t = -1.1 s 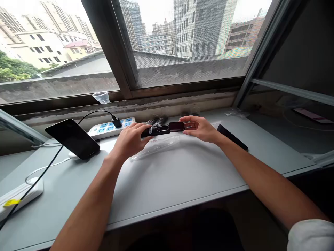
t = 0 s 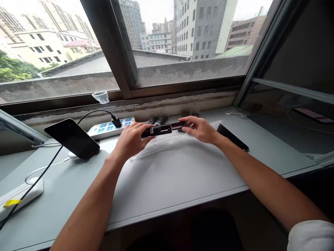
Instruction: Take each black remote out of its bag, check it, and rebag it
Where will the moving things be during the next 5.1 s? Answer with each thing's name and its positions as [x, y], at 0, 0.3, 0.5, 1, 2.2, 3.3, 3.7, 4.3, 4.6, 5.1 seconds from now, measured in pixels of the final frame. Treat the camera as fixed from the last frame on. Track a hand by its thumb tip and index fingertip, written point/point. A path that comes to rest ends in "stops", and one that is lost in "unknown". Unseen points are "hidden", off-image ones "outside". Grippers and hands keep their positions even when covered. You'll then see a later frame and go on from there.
black remote control: [156, 130] [162, 132] [168, 134] [172, 136] [188, 123] [176, 143] [169, 174] [172, 159] [177, 149] [176, 123]
clear plastic bag: [157, 146] [157, 146] [157, 146] [157, 146] [157, 146] [173, 174] [168, 173] [172, 158] [177, 149] [175, 123]
black battery cover: [178, 125] [180, 129] [177, 133] [181, 136] [193, 113] [175, 128] hidden hidden hidden hidden
left hand: [153, 136]/[153, 126] [158, 138]/[159, 127] [164, 140]/[165, 129] [169, 142]/[172, 131] [164, 148]/[169, 135] [172, 135]/[169, 141] [174, 133]/[169, 136] [169, 135]/[171, 128] [177, 151]/[181, 134] [171, 136]/[173, 123]
right hand: [183, 129]/[179, 122] [182, 124]/[178, 127] [179, 128]/[178, 131] [179, 131]/[180, 132] [184, 127]/[200, 105] [175, 134]/[177, 122] [174, 136]/[179, 136] [177, 135]/[171, 131] [179, 129]/[176, 129] [182, 125]/[179, 121]

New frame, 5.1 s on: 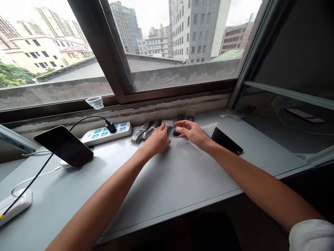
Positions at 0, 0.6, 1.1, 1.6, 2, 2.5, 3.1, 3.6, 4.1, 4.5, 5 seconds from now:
black remote control: [153, 128] [153, 128] [152, 133] [137, 126] [144, 130] [164, 139] [181, 126] [172, 149] [165, 144] [163, 141] [159, 141]
clear plastic bag: [153, 128] [153, 128] [152, 133] [137, 125] [146, 130] [139, 134] [156, 158] stops
left hand: [167, 140]/[169, 127] [152, 137]/[147, 132] [151, 144]/[146, 136] [133, 119]/[125, 111] [123, 116]/[128, 113] [142, 130]/[130, 106] [155, 151]/[161, 138] [166, 148]/[169, 131] [166, 148]/[168, 136] [163, 147]/[164, 136] [160, 147]/[158, 137]
right hand: [176, 129]/[174, 125] [175, 130]/[174, 128] [175, 133]/[173, 132] [173, 135]/[170, 136] [172, 128]/[165, 135] [170, 140]/[167, 139] [185, 117]/[187, 119] [170, 143]/[167, 141] [169, 140]/[170, 138] [170, 139]/[173, 136] [172, 136]/[175, 134]

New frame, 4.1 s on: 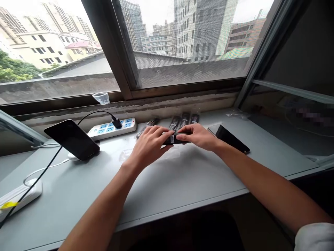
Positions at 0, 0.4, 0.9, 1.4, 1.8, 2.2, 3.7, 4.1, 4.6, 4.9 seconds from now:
black remote control: [175, 139] [172, 137] [168, 136] [158, 132] [158, 132] [158, 132] [187, 127] [184, 127] [178, 132] [174, 136]
clear plastic bag: [163, 155] [163, 155] [163, 155] [163, 155] [163, 155] [163, 155] [163, 155] [167, 145] [158, 178] [163, 185]
black battery cover: [184, 138] [182, 136] [179, 134] [179, 128] [180, 128] [180, 132] [191, 117] [190, 119] [183, 121] [179, 122]
left hand: [172, 145]/[174, 132] [169, 143]/[171, 132] [166, 143]/[164, 134] [154, 139]/[155, 129] [155, 138]/[155, 129] [155, 137]/[156, 127] [169, 154]/[172, 142] [176, 152]/[177, 135] [173, 137]/[171, 135] [173, 138]/[169, 141]
right hand: [176, 136]/[176, 135] [176, 135]/[178, 133] [179, 133]/[180, 130] [183, 134]/[184, 133] [183, 134]/[181, 126] [183, 129]/[179, 131] [184, 128]/[196, 107] [179, 131]/[198, 112] [176, 139]/[188, 112] [176, 139]/[182, 114]

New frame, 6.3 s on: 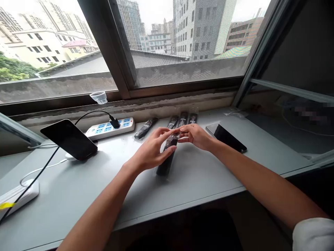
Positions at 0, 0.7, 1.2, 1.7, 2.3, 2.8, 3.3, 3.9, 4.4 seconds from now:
black remote control: [168, 155] [161, 125] [155, 127] stops
clear plastic bag: [168, 155] [161, 125] [155, 127] stops
left hand: [174, 148]/[178, 131] [158, 136]/[164, 125] [149, 131]/[141, 124] [117, 138]/[114, 146] [111, 139]/[109, 146] [108, 140]/[106, 147] [107, 142]/[105, 148] [125, 140]/[121, 145] [145, 136]/[139, 131]
right hand: [178, 130]/[173, 132] [178, 128]/[176, 126] [177, 130]/[175, 129] [176, 132]/[174, 133] [176, 134]/[173, 135] [175, 135]/[173, 136] stops

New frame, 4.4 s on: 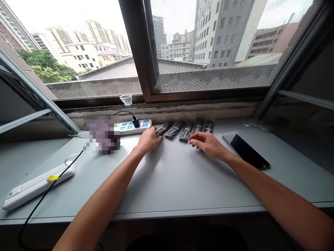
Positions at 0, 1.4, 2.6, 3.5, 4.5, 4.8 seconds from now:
black remote control: [162, 130] [187, 141] [184, 138] [184, 140] [173, 136] [172, 133]
clear plastic bag: [162, 130] [152, 127] [175, 153] stops
left hand: [162, 137]/[157, 132] [178, 145]/[187, 129] [178, 143]/[176, 132] [180, 146]/[180, 137] [168, 141]/[171, 133] [168, 138]/[170, 129]
right hand: [191, 141]/[189, 142] [189, 143]/[185, 144] [192, 136]/[194, 137] [192, 139]/[194, 138] [196, 138]/[193, 127] [196, 135]/[191, 133]

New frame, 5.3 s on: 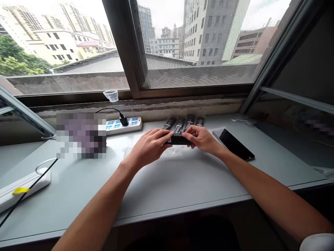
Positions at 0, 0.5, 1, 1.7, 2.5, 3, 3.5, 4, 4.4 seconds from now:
black remote control: [176, 139] [182, 137] [189, 129] [184, 132] [165, 175] [168, 166] [174, 160] [174, 153] [179, 138]
clear plastic bag: [170, 151] [170, 151] [170, 151] [167, 169] [165, 173] [169, 165] [174, 159] [174, 153] [181, 136]
black battery cover: [182, 139] [191, 141] [194, 118] [188, 121] hidden hidden hidden hidden hidden
left hand: [171, 145]/[175, 134] [175, 140]/[179, 127] [167, 153]/[170, 140] [179, 142]/[180, 137] [177, 134]/[172, 137] [174, 136]/[174, 138] [180, 150]/[174, 154] [178, 143]/[174, 146] [175, 149]/[186, 134]
right hand: [182, 134]/[187, 138] [184, 136]/[180, 133] [187, 134]/[202, 111] [182, 136]/[195, 115] [180, 139]/[177, 137] [183, 136]/[173, 137] [180, 144]/[183, 137] [181, 138]/[181, 138] [184, 133]/[182, 125]

